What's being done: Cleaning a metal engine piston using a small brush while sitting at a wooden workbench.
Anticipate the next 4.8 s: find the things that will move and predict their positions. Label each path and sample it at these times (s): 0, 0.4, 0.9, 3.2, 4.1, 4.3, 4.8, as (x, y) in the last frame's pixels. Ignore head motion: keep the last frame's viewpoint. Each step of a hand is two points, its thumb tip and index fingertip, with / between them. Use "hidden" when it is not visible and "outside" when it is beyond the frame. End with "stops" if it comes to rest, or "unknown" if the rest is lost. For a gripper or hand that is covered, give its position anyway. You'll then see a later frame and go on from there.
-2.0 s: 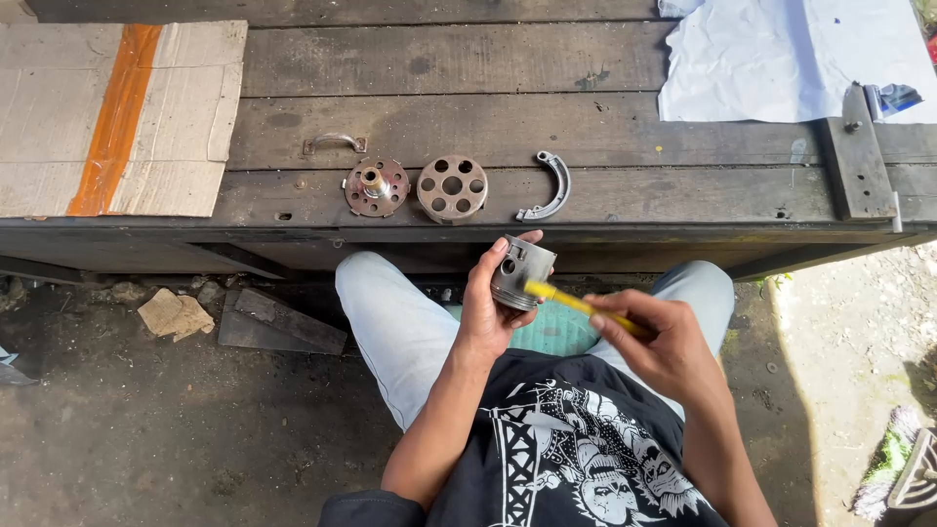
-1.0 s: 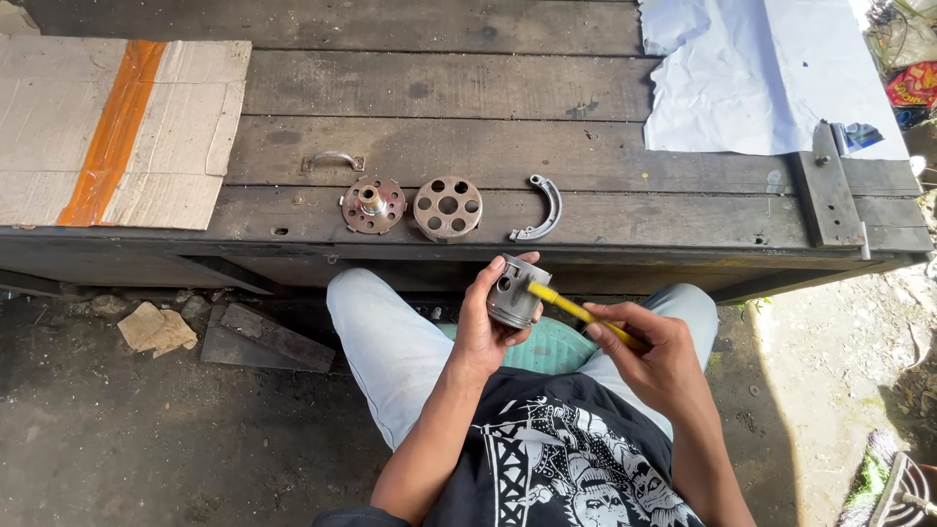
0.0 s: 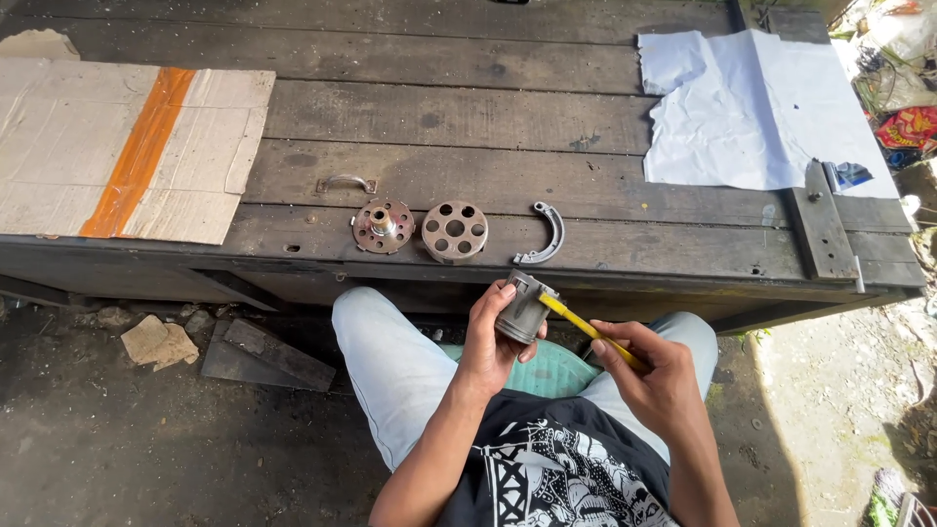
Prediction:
small yellow-handled brush: (591, 331) (587, 346) (590, 342) hidden (584, 340) (572, 351) (583, 335)
right hand: (596, 348)/(590, 331) (589, 364)/(580, 346) (592, 362)/(584, 342) (557, 496)/(523, 475) (592, 354)/(584, 342) (580, 361)/(574, 354) (589, 349)/(583, 339)

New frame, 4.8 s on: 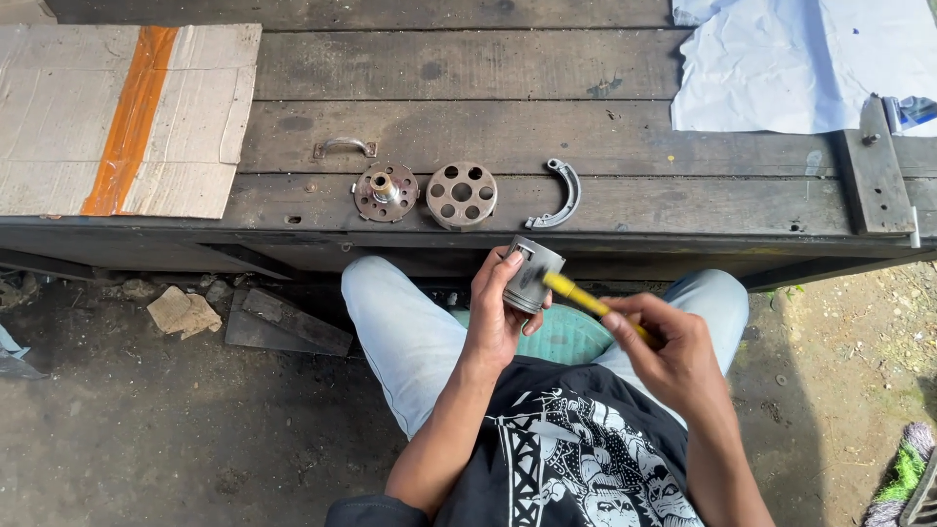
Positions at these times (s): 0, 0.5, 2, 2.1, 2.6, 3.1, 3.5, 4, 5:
small yellow-handled brush: (600, 307) (607, 298) (584, 324) (599, 304) (601, 295) (605, 293) (596, 308) stops
right hand: (607, 323)/(601, 312) (616, 316)/(611, 305) (591, 334)/(585, 324) (607, 319)/(599, 307) (607, 310)/(601, 300) (610, 307)/(605, 294) (601, 319)/(596, 305) stops

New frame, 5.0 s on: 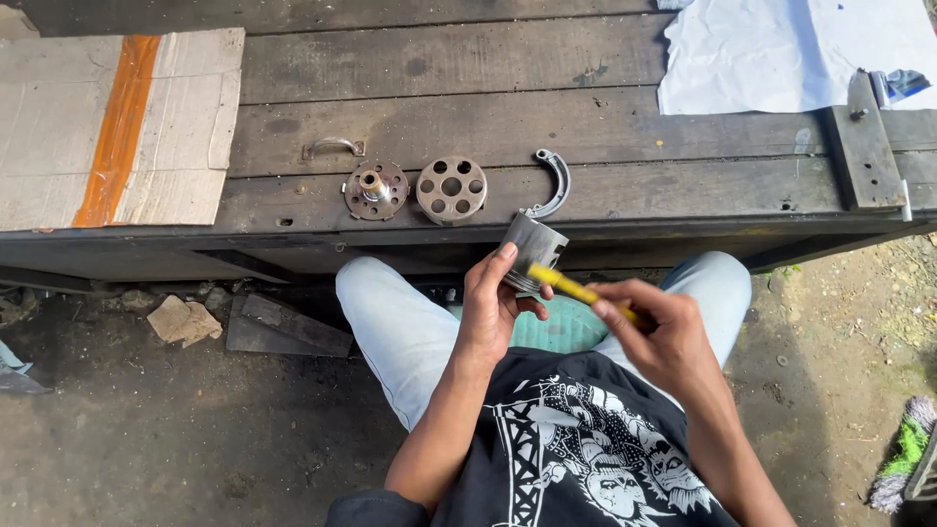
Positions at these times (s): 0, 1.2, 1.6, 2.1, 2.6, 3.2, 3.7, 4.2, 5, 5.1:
left hand: (515, 248)/(535, 259) (525, 253)/(541, 257) (515, 250)/(541, 263) (510, 248)/(536, 259) (499, 245)/(541, 258) (497, 245)/(544, 256) (496, 238)/(553, 253) (496, 242)/(547, 258) (508, 241)/(532, 257) (507, 241)/(529, 259)
right hand: (594, 310)/(588, 298) (598, 307)/(589, 292) (596, 306)/(590, 298) (594, 304)/(586, 300) (597, 303)/(588, 295) (595, 312)/(586, 303) (606, 297)/(589, 292) (596, 306)/(577, 299) (588, 321)/(573, 331) (598, 308)/(578, 310)

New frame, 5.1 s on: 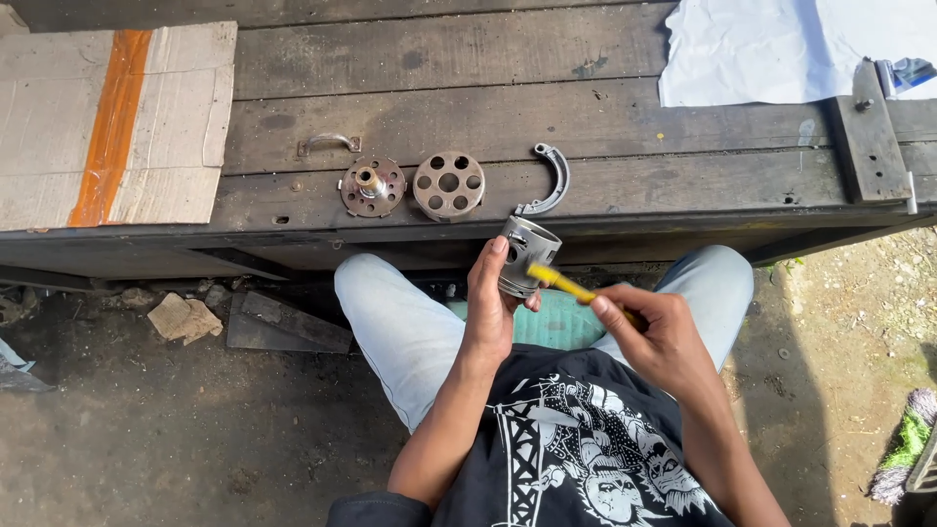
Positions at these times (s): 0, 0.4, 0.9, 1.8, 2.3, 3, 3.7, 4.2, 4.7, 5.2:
left hand: (504, 237)/(526, 255) (508, 238)/(531, 254) (504, 237)/(522, 253) (505, 241)/(519, 253) (509, 253)/(527, 247) (503, 253)/(527, 230) (491, 247)/(543, 258) (488, 247)/(540, 252) (495, 244)/(541, 255) (501, 240)/(540, 248)

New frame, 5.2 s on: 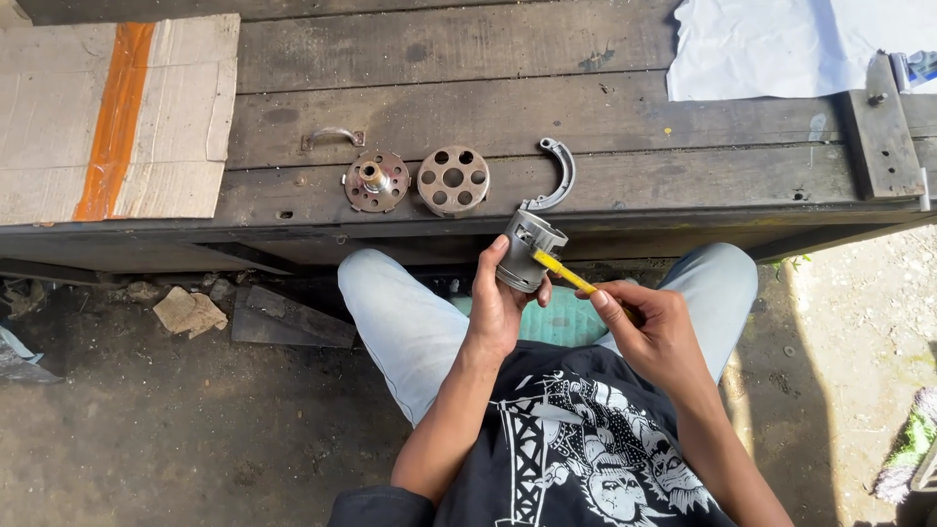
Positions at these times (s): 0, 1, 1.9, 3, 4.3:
gray metal engine piston: (529, 250) (522, 250) (531, 234) (545, 239) (544, 238)
small yellow-handled brush: (586, 287) (592, 281) (601, 271) (624, 263) (610, 290)
left hand: (503, 241)/(543, 248) (500, 243)/(528, 253) (522, 256)/(515, 229) (572, 277)/(524, 222) (560, 273)/(516, 221)
right hand: (595, 294)/(580, 301) (600, 292)/(584, 293) (611, 283)/(595, 291) (637, 273)/(619, 289) (618, 294)/(611, 321)

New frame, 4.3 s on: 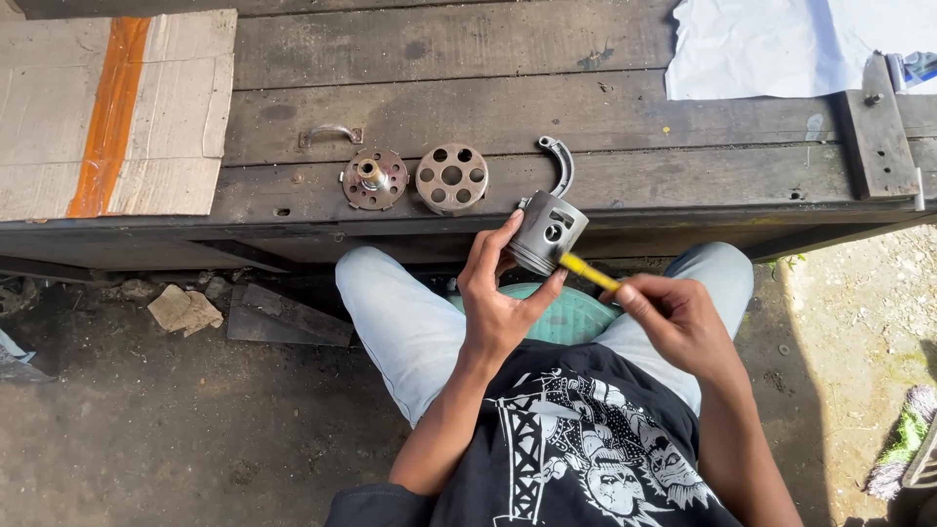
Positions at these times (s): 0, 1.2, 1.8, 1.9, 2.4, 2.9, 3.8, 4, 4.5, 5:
small yellow-handled brush: (612, 285) (620, 292) (615, 285) (617, 290) (616, 280) (624, 279) (623, 268) (641, 256) (621, 268) (623, 269)
left hand: (562, 268)/(518, 215) (555, 265)/(522, 216) (568, 267)/(536, 220) (558, 264)/(528, 218) (564, 265)/(538, 222) (557, 262)/(528, 226) (555, 259)/(527, 222) (558, 262)/(531, 225) (550, 255)/(528, 219) (546, 255)/(530, 223)
right hand: (620, 289)/(612, 316) (630, 294)/(637, 340) (621, 288)/(617, 323) (627, 295)/(631, 336) (626, 285)/(617, 317) (634, 286)/(626, 317) (630, 281)/(619, 294) (650, 269)/(635, 279) (634, 283)/(619, 299) (631, 282)/(618, 302)

